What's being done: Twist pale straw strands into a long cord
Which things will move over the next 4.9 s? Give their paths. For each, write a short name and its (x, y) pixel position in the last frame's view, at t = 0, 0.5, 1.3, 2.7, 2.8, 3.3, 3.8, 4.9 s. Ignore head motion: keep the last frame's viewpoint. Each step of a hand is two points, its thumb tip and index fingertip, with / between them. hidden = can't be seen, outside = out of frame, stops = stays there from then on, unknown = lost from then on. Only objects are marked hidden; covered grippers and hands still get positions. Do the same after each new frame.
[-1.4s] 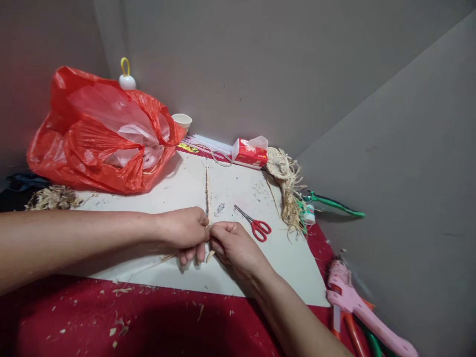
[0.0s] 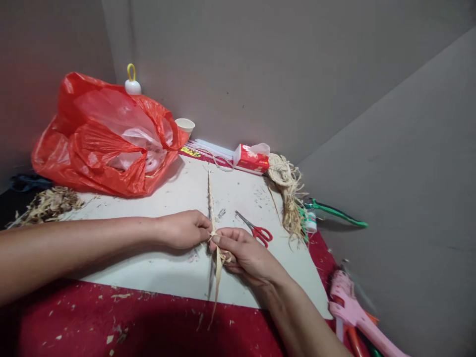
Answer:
left hand: (213, 238)/(212, 250) (217, 238)/(212, 249) (215, 237)/(212, 249) (207, 241)/(207, 253) (205, 244)/(205, 255) (209, 258)/(213, 261) (204, 249)/(197, 261) (210, 237)/(206, 253)
right hand: (210, 237)/(216, 249) (210, 239)/(217, 254) (213, 240)/(214, 259) (208, 235)/(213, 255) (208, 239)/(213, 256) (206, 240)/(221, 259) (209, 241)/(211, 253) (210, 242)/(211, 255)

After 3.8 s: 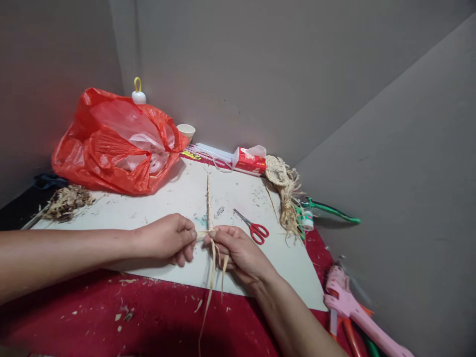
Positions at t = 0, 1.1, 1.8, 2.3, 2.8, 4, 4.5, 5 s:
short straw strand: hidden hidden hidden hidden hidden (278, 194) (279, 259) (252, 274)
left hand: (203, 238)/(196, 250) (209, 229)/(205, 243) (213, 235)/(212, 246) (216, 232)/(203, 241) (217, 229)/(214, 241) stops
right hand: (207, 231)/(209, 242) (209, 233)/(209, 246) (221, 238)/(228, 255) (210, 244)/(208, 262) (256, 315)/(258, 338) (278, 177)/(279, 180) (266, 214)/(257, 214) (236, 223)/(226, 227)

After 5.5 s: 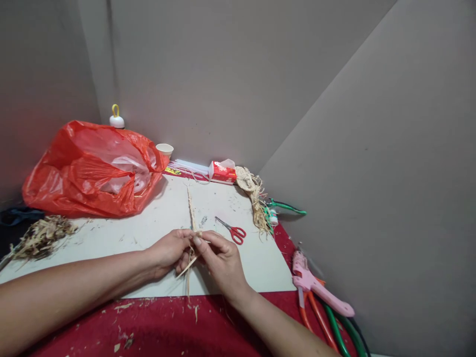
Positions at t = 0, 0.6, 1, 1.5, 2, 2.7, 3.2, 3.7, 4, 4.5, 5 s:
small red-handled scissors: (232, 230) (232, 230) (232, 230) (238, 234) (244, 228) stops
tied bundle of pale straw: (260, 208) (260, 208) (260, 208) (260, 208) (260, 208) (260, 208) (260, 208) (261, 204) (268, 200) (269, 204) (276, 212)
short straw strand: (189, 264) (188, 267) (187, 266) (186, 265) (182, 263) (185, 262) (184, 259) (188, 253) (187, 255) stops
thin curved straw strand: hidden hidden hidden hidden hidden (232, 204) (267, 235) stops
left hand: (202, 239)/(200, 247) (203, 242)/(196, 246) (200, 240)/(195, 247) (201, 239)/(196, 248) (204, 235)/(196, 248) stops
right hand: (196, 239)/(191, 246) (198, 245)/(192, 244) (230, 222)/(229, 224) (244, 242)/(243, 239) (266, 194)/(269, 202) (245, 210)/(241, 213) (271, 186)/(272, 189) (258, 180)/(259, 181) (268, 174)/(268, 175) (276, 176)/(278, 178) (274, 174)/(275, 178)

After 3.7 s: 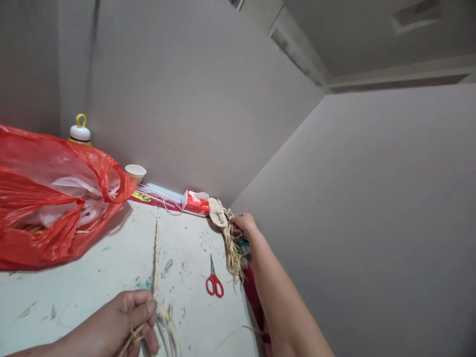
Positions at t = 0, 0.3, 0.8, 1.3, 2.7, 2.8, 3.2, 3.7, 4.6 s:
tied bundle of pale straw: (233, 248) (240, 246) (242, 254) (248, 265) (235, 262) (237, 254) (229, 243) (237, 263) (237, 263)
long wavy straw strand: hidden hidden hidden hidden hidden (241, 224) (250, 224) (263, 250) outside
right hand: (230, 216)/(232, 217) (240, 212)/(240, 212) (247, 217)/(249, 218) (245, 214)/(246, 218) (235, 220)/(235, 220) (244, 214)/(242, 216) (265, 207)/(266, 211) (276, 193)/(277, 193) (141, 323)/(135, 317)

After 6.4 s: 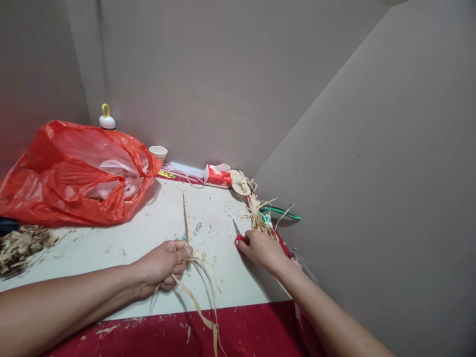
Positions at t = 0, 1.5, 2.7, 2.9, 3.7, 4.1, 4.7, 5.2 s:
small red-handled scissors: (240, 238) (204, 277) (236, 240) (243, 245) (231, 236) stops
long wavy straw strand: (199, 308) (208, 314) (205, 314) (205, 313) (210, 316) (246, 323) (234, 321) (225, 316)
left hand: (196, 247)/(185, 259) (196, 251)/(187, 258) (194, 248)/(187, 259) (195, 249)/(187, 259) (195, 248)/(186, 258) (196, 248)/(192, 259) (197, 251)/(199, 258) (198, 252)/(199, 260)
right hand: (240, 240)/(247, 246) (205, 289)/(220, 294) (233, 252)/(244, 261) (246, 249)/(255, 251) (184, 261)/(183, 264) (231, 247)/(237, 255) (214, 265)/(208, 261) (202, 255)/(204, 263)

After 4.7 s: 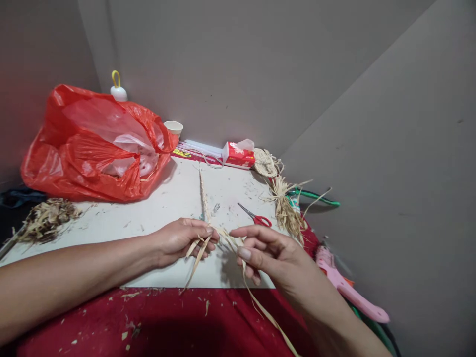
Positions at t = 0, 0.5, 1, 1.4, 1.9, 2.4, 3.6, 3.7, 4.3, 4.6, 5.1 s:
long wavy straw strand: (262, 307) (250, 300) (259, 298) (244, 302) (247, 301) (220, 305) (198, 297) (198, 297) (188, 295) (195, 292) (193, 288)
left hand: (217, 231)/(219, 238) (218, 232)/(219, 240) (218, 231)/(214, 241) (216, 230)/(211, 244) (217, 235)/(217, 243) (213, 235)/(210, 238) (217, 225)/(204, 238) (218, 225)/(204, 237) (215, 225)/(206, 233) (205, 232)/(208, 230) (203, 237)/(207, 241)
right hand: (239, 248)/(230, 242) (223, 236)/(225, 244) (220, 234)/(220, 243) (210, 221)/(210, 225) (208, 228)/(208, 229) (207, 227)/(208, 230) (213, 230)/(217, 229) (213, 232)/(217, 229) (207, 232)/(223, 242) (208, 230)/(223, 240) (203, 233)/(211, 248)

